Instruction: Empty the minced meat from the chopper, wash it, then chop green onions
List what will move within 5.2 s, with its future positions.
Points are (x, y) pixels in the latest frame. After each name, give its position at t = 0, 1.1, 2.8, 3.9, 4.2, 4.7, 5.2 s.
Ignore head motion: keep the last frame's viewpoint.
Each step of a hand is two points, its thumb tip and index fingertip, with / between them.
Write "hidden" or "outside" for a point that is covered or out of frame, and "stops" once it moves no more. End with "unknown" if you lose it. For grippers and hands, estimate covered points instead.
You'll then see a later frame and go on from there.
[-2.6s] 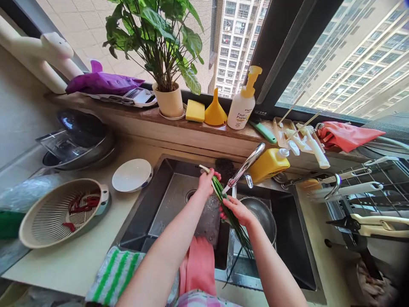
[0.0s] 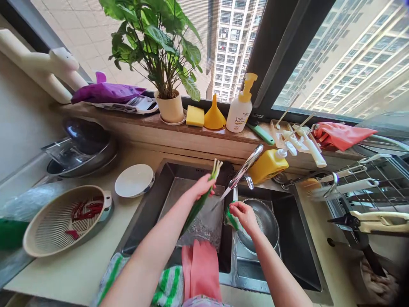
bunch of green onions: (200, 202) (210, 222) (229, 212) outside outside outside outside
left hand: (218, 180)/(215, 180) (236, 221)/(230, 219) (243, 242)/(237, 242) outside outside outside outside
right hand: (232, 207)/(230, 209) (240, 203)/(237, 200) outside unknown

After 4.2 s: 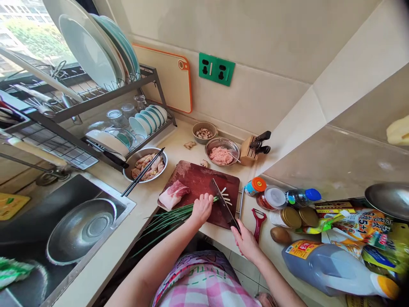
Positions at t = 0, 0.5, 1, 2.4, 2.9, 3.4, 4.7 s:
bunch of green onions: (182, 212) (197, 190) (192, 203) (192, 203) (192, 203) (192, 203) (201, 205)
black-handled cleaver: (225, 205) (254, 216) (248, 213) hidden hidden hidden (217, 208)
white green-onion stem pieces: (226, 197) (226, 197) (226, 197) (172, 188) (196, 131) hidden hidden
left hand: (209, 202)/(210, 202) (215, 185)/(213, 178) (224, 197)/(225, 196) (179, 189)/(179, 185) (195, 136)/(197, 134) (205, 162)/(205, 158) (205, 205)/(206, 204)
right hand: (232, 227)/(230, 224) (260, 244)/(256, 243) (256, 239)/(253, 235) unknown

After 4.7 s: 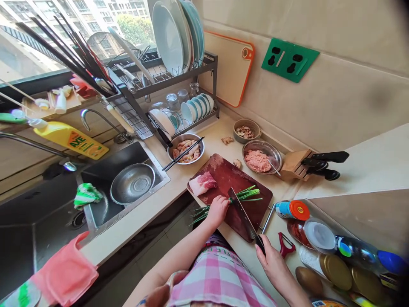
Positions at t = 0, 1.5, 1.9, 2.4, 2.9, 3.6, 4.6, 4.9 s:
bunch of green onions: (224, 203) (230, 197) (230, 198) (229, 198) (230, 199) (221, 200) stops
black-handled cleaver: (243, 217) (270, 221) (267, 215) (259, 215) (256, 212) (253, 209) (252, 199) (252, 205)
left hand: (228, 205)/(229, 204) (241, 204)/(246, 196) (241, 203)/(246, 198) (242, 207)/(247, 199) (234, 198)/(236, 191) (243, 204)/(247, 200) (247, 203)/(247, 203) (247, 203)/(248, 204)
right hand: (257, 245)/(253, 240) (274, 248)/(270, 240) (275, 242)/(270, 234) (265, 240)/(262, 231) unknown

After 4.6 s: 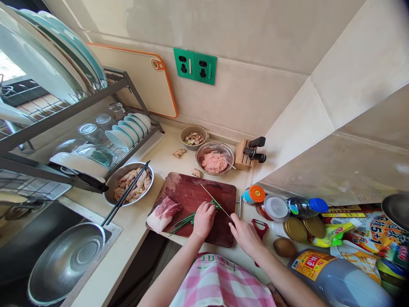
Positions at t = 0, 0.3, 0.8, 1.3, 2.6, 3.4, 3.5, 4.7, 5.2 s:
black-handled cleaver: (219, 204) (220, 209) (221, 210) (221, 208) (215, 206) (216, 206) (216, 210) (213, 211) (213, 212)

